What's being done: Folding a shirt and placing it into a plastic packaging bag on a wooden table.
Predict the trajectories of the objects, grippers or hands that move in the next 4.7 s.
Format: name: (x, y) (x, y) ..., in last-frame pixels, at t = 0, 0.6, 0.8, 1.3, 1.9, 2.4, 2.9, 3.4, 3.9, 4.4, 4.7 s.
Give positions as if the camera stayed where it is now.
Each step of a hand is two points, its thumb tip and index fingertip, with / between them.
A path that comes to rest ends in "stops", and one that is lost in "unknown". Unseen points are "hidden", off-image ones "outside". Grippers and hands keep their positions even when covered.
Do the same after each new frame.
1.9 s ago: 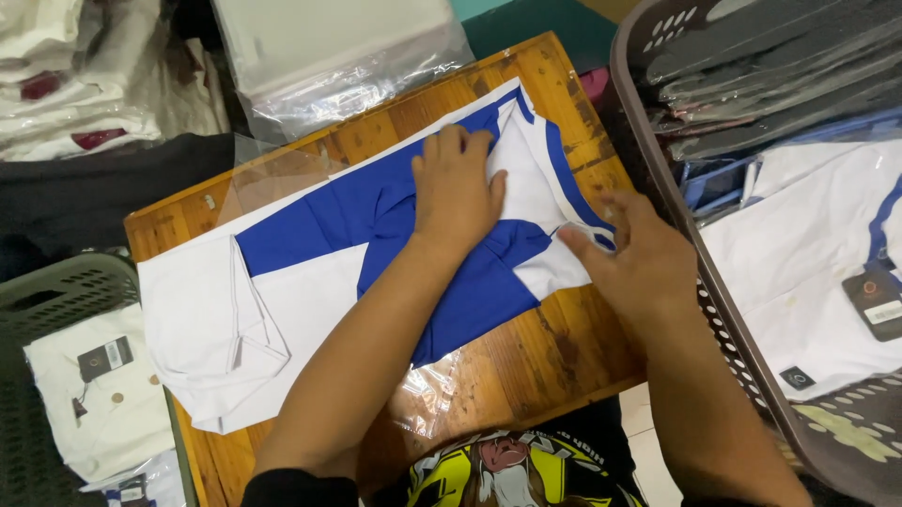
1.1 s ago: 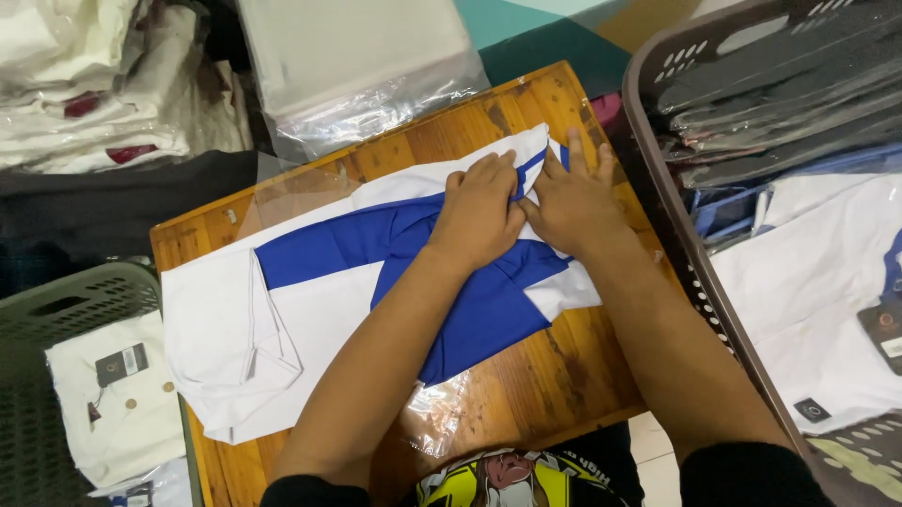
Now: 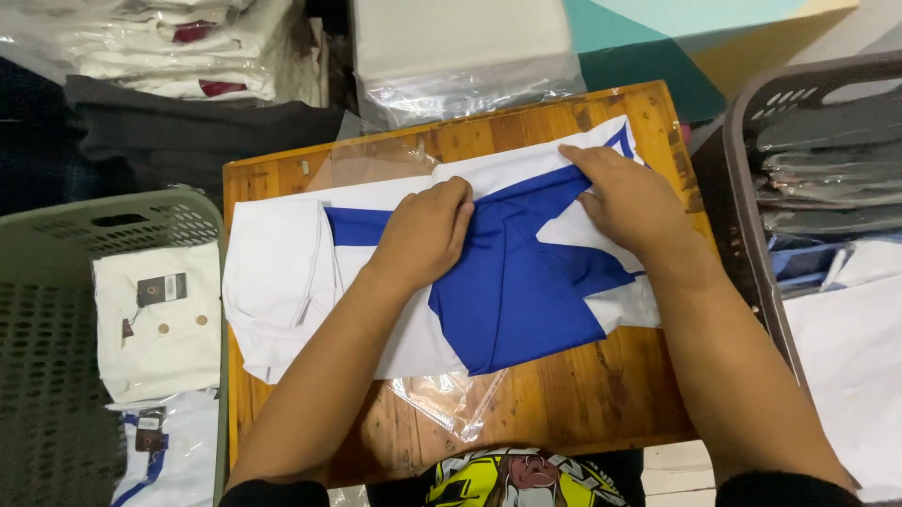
white and blue shirt: (444, 268) (446, 270) (448, 274) (452, 268) (454, 263) (457, 262) (458, 263) (460, 265) (459, 266) (459, 263) (465, 260)
left hand: (469, 206)/(466, 209) (408, 194)/(411, 164) (398, 207)/(398, 189) (371, 205)/(377, 199) (527, 206)/(530, 174) (570, 185)/(568, 168) (557, 148)/(554, 156) (577, 154)/(571, 153) (589, 184)/(579, 139) (568, 231)/(591, 199) (601, 193)/(612, 175)
right hand: (588, 196)/(565, 151) (607, 160)/(623, 145) (601, 188)/(595, 126) (606, 156)/(610, 149) (619, 141)/(629, 118) (616, 177)/(612, 164) (625, 148)/(612, 137) (621, 155)/(616, 135) (620, 142)/(612, 133) (616, 147)/(619, 121) (674, 126)/(673, 91)

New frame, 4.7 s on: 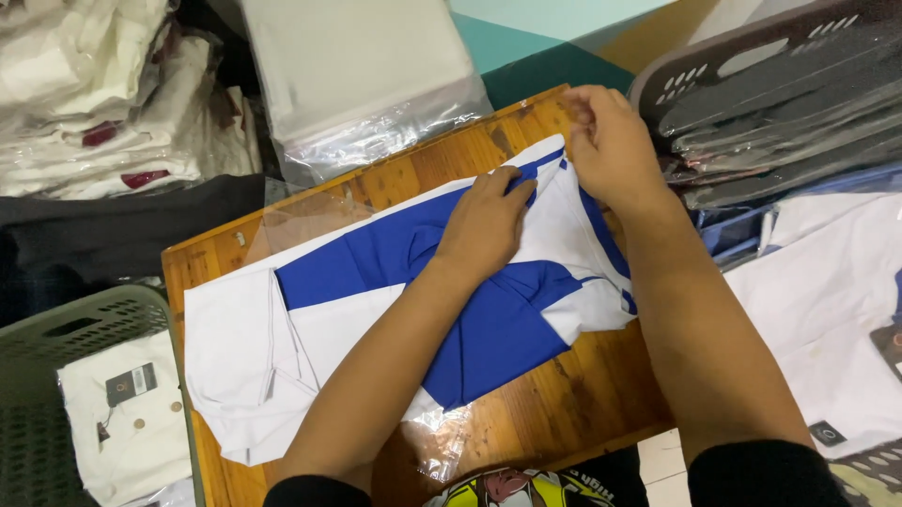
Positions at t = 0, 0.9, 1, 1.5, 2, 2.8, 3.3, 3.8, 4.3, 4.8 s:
left hand: (523, 208)/(531, 187) (551, 187)/(536, 159) (552, 178)/(538, 165) (551, 160)/(544, 163) (543, 161)/(547, 157) (548, 183)/(554, 173) (540, 199)/(546, 180) (546, 197)/(559, 172) (551, 256)/(536, 205) (560, 261)/(550, 193)
right hand: (577, 131)/(568, 97) (589, 296)/(583, 271) (585, 298)/(584, 270) (551, 237)/(558, 195) (543, 212)/(549, 182) (569, 222)/(571, 190) (619, 303)/(621, 287) (611, 288)/(632, 279) (606, 298)/(612, 266) (536, 206)/(548, 165)

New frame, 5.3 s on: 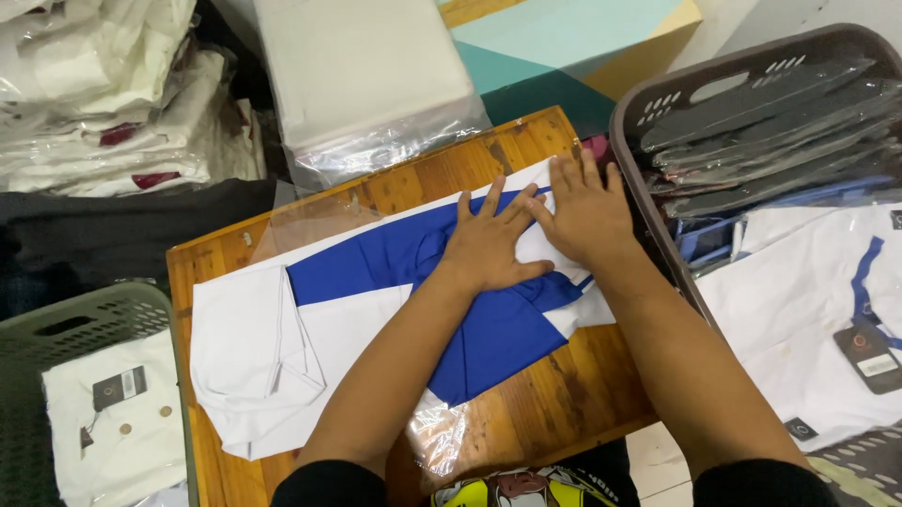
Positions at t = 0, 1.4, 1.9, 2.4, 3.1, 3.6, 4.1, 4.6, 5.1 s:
white and blue shirt: (409, 299) (399, 309) (409, 319) (407, 317) (454, 347) (518, 278) (513, 260) (496, 273) (499, 271)
left hand: (554, 266)/(543, 199) (394, 312)/(375, 297) (206, 366)/(175, 363) (183, 381)/(178, 359) (400, 221)/(433, 230) (489, 237)/(471, 192) (415, 218)/(407, 207) (484, 295)/(468, 250) (437, 283)/(402, 247)
right hand: (528, 200)/(554, 163) (523, 199)/(551, 163) (522, 198)/(554, 145) (412, 333)/(390, 290) (474, 334)/(447, 212) (617, 239)/(601, 206) (603, 205)/(603, 196) (534, 250)/(540, 208) (588, 211)/(605, 185)

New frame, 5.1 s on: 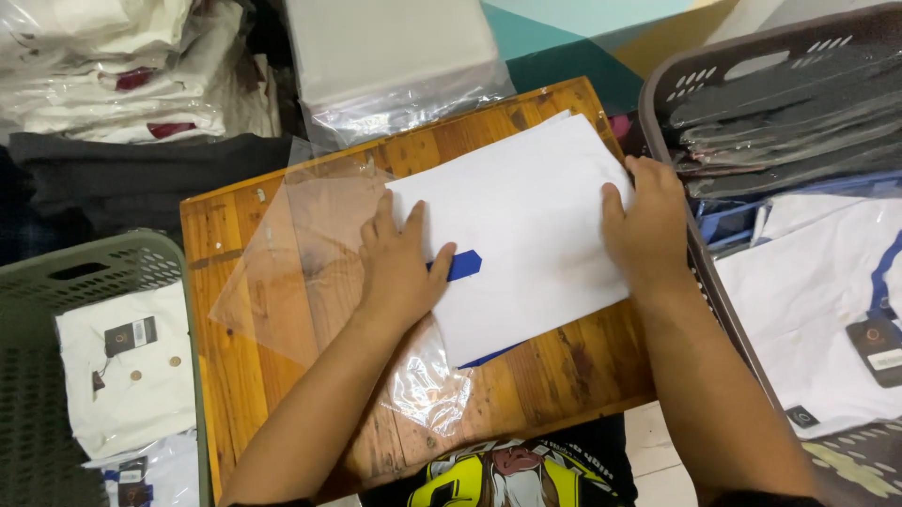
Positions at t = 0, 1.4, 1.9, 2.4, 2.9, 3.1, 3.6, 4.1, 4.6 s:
white and blue shirt: (514, 239) (524, 240) (515, 236) (514, 236) (512, 238) (512, 239) (522, 236) (524, 237) (550, 236)
left hand: (451, 246)/(417, 209) (590, 123)/(557, 101) (490, 185)/(484, 168) (486, 203)/(467, 194) (500, 192)/(478, 192) (511, 194)/(492, 189) (528, 159)/(496, 149) (511, 160)/(536, 101) (558, 139)/(547, 127)
right hand: (610, 184)/(630, 159) (647, 187)/(594, 186) (551, 228)/(568, 206) (548, 199)/(547, 201) (564, 213)/(573, 192) (574, 210)/(593, 188) (547, 278)/(577, 214) (593, 270)/(573, 249) (631, 234)/(645, 243)

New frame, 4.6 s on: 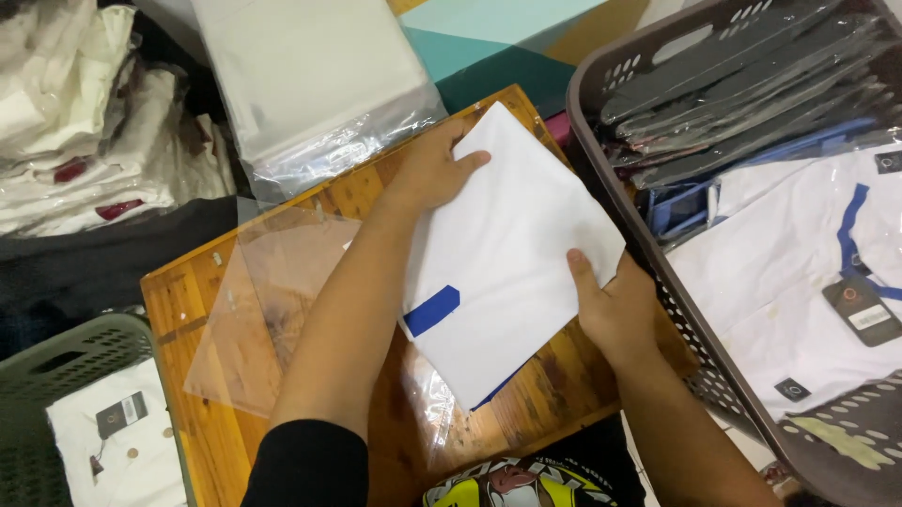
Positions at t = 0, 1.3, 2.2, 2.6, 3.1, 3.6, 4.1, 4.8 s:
white and blue shirt: (500, 253) (464, 300) (476, 295) (477, 295) (472, 300) (470, 283) (472, 314) (443, 330)
left hand: (492, 155)/(480, 144) (384, 223)/(374, 207) (407, 202)/(395, 198) (390, 201)/(375, 184) (384, 200)/(375, 179) (364, 198)/(387, 175) (356, 246)/(361, 231) (360, 372)/(337, 307)
right hand: (572, 243)/(595, 245) (465, 304)/(489, 257) (535, 213)/(571, 182) (543, 205)/(572, 184) (523, 208)/(546, 200) (552, 287)/(563, 248) (442, 412)/(376, 378) (534, 359)/(551, 282)

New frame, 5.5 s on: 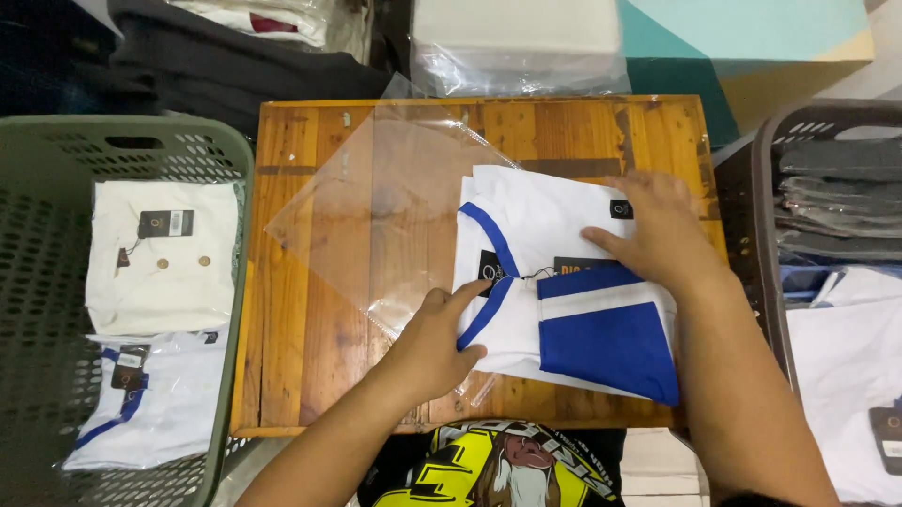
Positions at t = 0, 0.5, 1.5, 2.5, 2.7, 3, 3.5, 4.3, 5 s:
white and blue shirt: (564, 279) (553, 278) (550, 294) (539, 307) (524, 324) (524, 329) (517, 325) stops
clear plastic packaging bag: (399, 232) (399, 232) (399, 232) (404, 224) (372, 195) (378, 109) (456, 225) (496, 139) (488, 128)
left hand: (481, 350)/(486, 285) (441, 239)/(448, 179) (491, 335)/(492, 295) (325, 238)/(324, 216) (251, 170)/(251, 145) (310, 84)/(341, 56) (306, 147)/(265, 57) (417, 188)/(414, 161) (407, 178)/(409, 166)
right hand: (591, 232)/(607, 181) (623, 264)/(631, 253) (584, 294)/(606, 297) (584, 272)/(613, 239) (567, 290)/(591, 251) (564, 238)/(607, 185) (549, 247)/(512, 210) (569, 138)/(621, 83) (573, 197)/(574, 158)

